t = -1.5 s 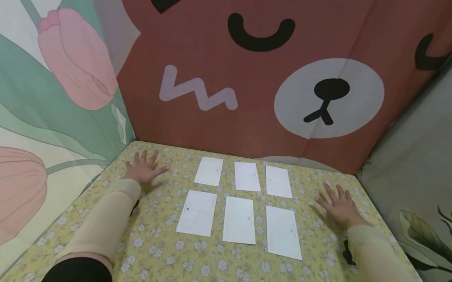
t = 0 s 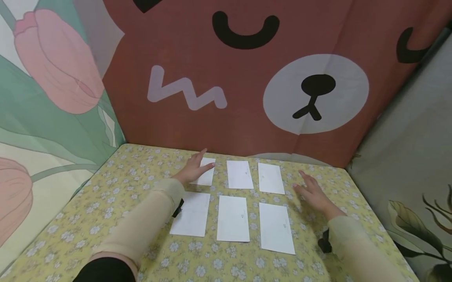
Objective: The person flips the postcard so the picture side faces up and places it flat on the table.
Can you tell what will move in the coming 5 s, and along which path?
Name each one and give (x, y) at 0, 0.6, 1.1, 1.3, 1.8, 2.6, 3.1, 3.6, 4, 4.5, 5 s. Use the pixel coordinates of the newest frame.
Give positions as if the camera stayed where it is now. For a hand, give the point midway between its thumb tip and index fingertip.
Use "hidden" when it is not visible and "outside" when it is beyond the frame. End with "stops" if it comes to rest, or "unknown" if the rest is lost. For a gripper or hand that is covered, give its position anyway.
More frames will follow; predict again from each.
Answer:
teal postcard with two lines of text and white back: (270, 179) (270, 179) (270, 179) (270, 179) (270, 179) (270, 179) (270, 179) (272, 178) (274, 175) (272, 172) (274, 168)
left hand: (211, 157) (225, 158) (243, 160) (248, 159) (257, 165) (266, 173) (267, 175) (265, 173) (264, 173) (263, 170) (268, 166)
right hand: (299, 179) (298, 179) (297, 180) (297, 180) (290, 183) (286, 187) (285, 192) (286, 191) (287, 189) (287, 184) (286, 184)

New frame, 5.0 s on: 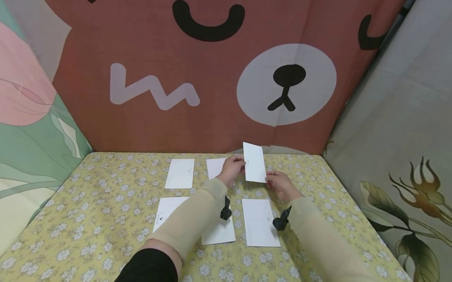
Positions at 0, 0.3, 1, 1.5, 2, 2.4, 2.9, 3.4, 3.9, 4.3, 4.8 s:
teal postcard with two lines of text and white back: (254, 163) (253, 162) (247, 160) (251, 160) (250, 155) (252, 156) (255, 159) (256, 170) (251, 172) (252, 170) (258, 169)
left hand: (248, 161) (248, 159) (245, 156) (238, 156) (251, 170) (253, 169) (247, 172) (240, 167) (234, 164) (235, 162) (244, 169)
right hand: (267, 177) (265, 177) (259, 173) (267, 170) (266, 170) (267, 171) (270, 169) (278, 164) (273, 175) (275, 175) (280, 174)

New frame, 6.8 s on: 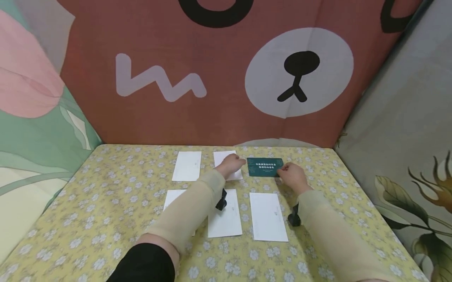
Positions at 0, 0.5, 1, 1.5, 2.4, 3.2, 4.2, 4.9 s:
teal postcard with three lines of text and white back: (227, 165) (227, 165) (227, 165) (227, 165) (225, 165) (221, 160) (221, 155) (222, 153)
left hand: (244, 159) (227, 154) (219, 157) (218, 159) (218, 161) (225, 154) (221, 149) (215, 151)
right hand: (282, 172) (262, 170) (249, 171) (244, 168) (244, 168) (236, 161) (235, 164) (242, 160)

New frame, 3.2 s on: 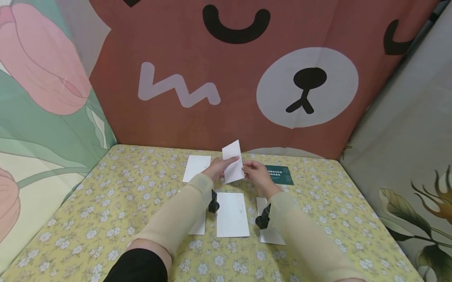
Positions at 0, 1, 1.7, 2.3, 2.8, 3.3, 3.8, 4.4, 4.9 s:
left hand: (234, 159) (231, 153) (225, 155) (222, 154) (220, 149) (222, 153) (225, 154) (225, 161) (219, 160)
right hand: (244, 165) (244, 168) (250, 165) (254, 163) (255, 164) (258, 166) (260, 162) (265, 164) (259, 173)

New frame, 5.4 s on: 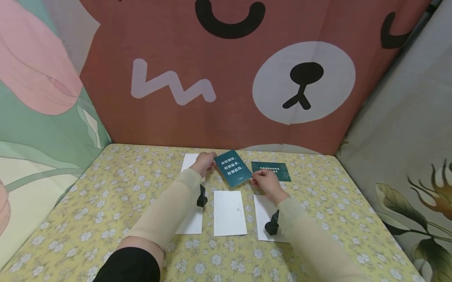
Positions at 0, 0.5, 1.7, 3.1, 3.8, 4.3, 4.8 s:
left hand: (215, 154) (220, 155) (224, 159) (211, 156) (186, 155) (176, 154) (181, 155)
right hand: (255, 176) (251, 177) (247, 177) (247, 176) (232, 174) (216, 177) (210, 177)

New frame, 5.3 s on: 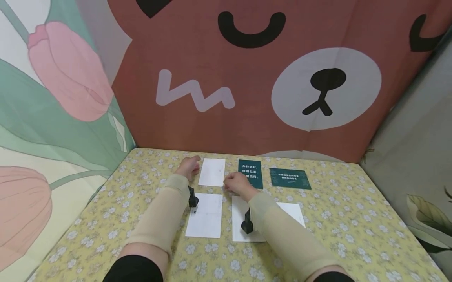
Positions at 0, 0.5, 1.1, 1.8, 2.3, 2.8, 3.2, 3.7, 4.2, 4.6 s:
red postcard with white back: (212, 172) (211, 172) (208, 172) (209, 167) (210, 165) (213, 163) (211, 164) (221, 159) (221, 160) (218, 161)
left hand: (198, 158) (198, 158) (199, 159) (201, 160) (204, 153) (212, 155) (214, 155) (212, 155) (209, 156) (206, 157)
right hand: (225, 182) (224, 181) (223, 180) (223, 177) (224, 178) (223, 180) (223, 181) (226, 176) (229, 169) (239, 167)

